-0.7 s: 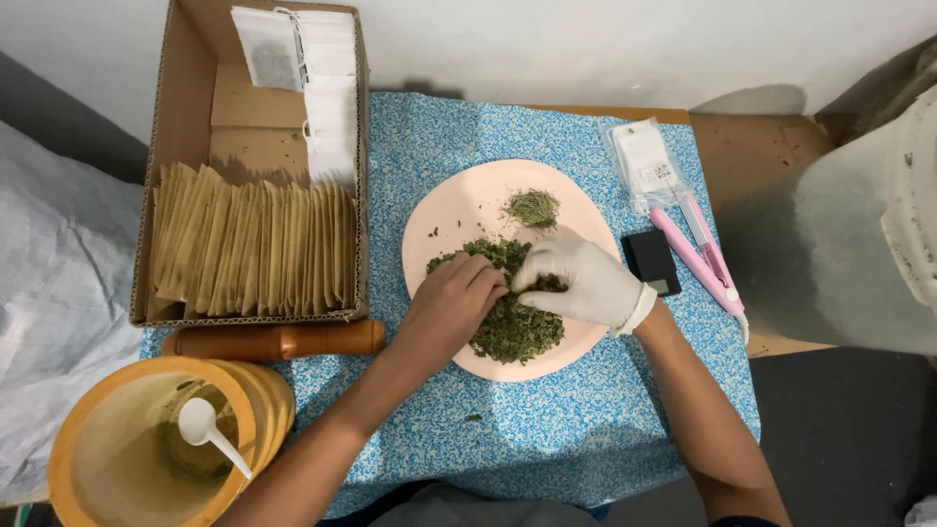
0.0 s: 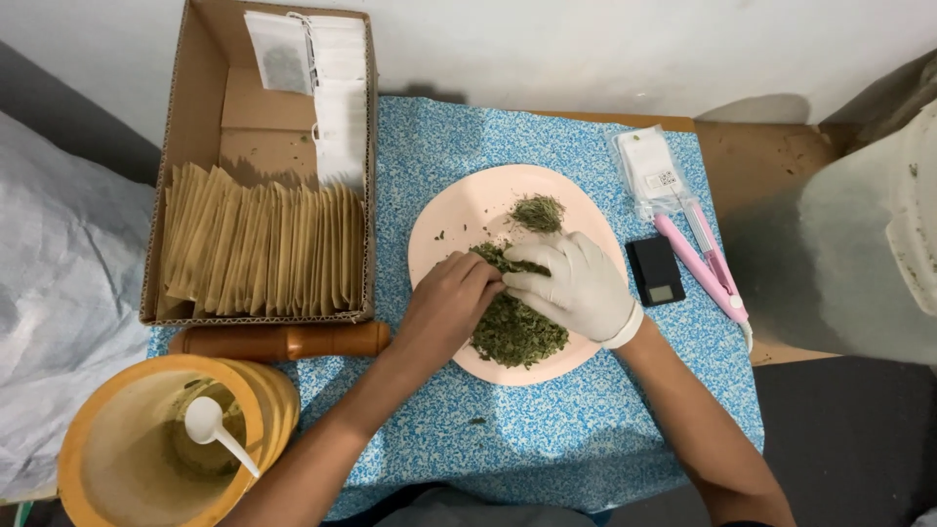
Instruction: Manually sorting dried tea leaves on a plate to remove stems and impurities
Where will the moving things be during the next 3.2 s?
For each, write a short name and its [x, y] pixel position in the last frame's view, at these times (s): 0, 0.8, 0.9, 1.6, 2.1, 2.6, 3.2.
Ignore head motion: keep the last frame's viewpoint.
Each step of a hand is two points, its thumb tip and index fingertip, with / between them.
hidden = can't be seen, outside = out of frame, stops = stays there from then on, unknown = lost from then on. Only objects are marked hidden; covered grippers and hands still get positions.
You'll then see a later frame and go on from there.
pinch of dried tea leaves and stems: [524, 268] [496, 263] [499, 264] [555, 214] [547, 217] hidden hidden
left hand: [503, 283]/[496, 284] [496, 273]/[492, 276] [496, 272]/[489, 277] [498, 274]/[491, 280] [493, 279]/[496, 278] [478, 274]/[483, 268] [483, 282]/[494, 269]
right hand: [507, 285]/[504, 277] [503, 269]/[503, 256] [504, 269]/[505, 255] [556, 207]/[564, 202] [554, 215]/[557, 209] [536, 271]/[535, 269] [546, 291]/[540, 283]

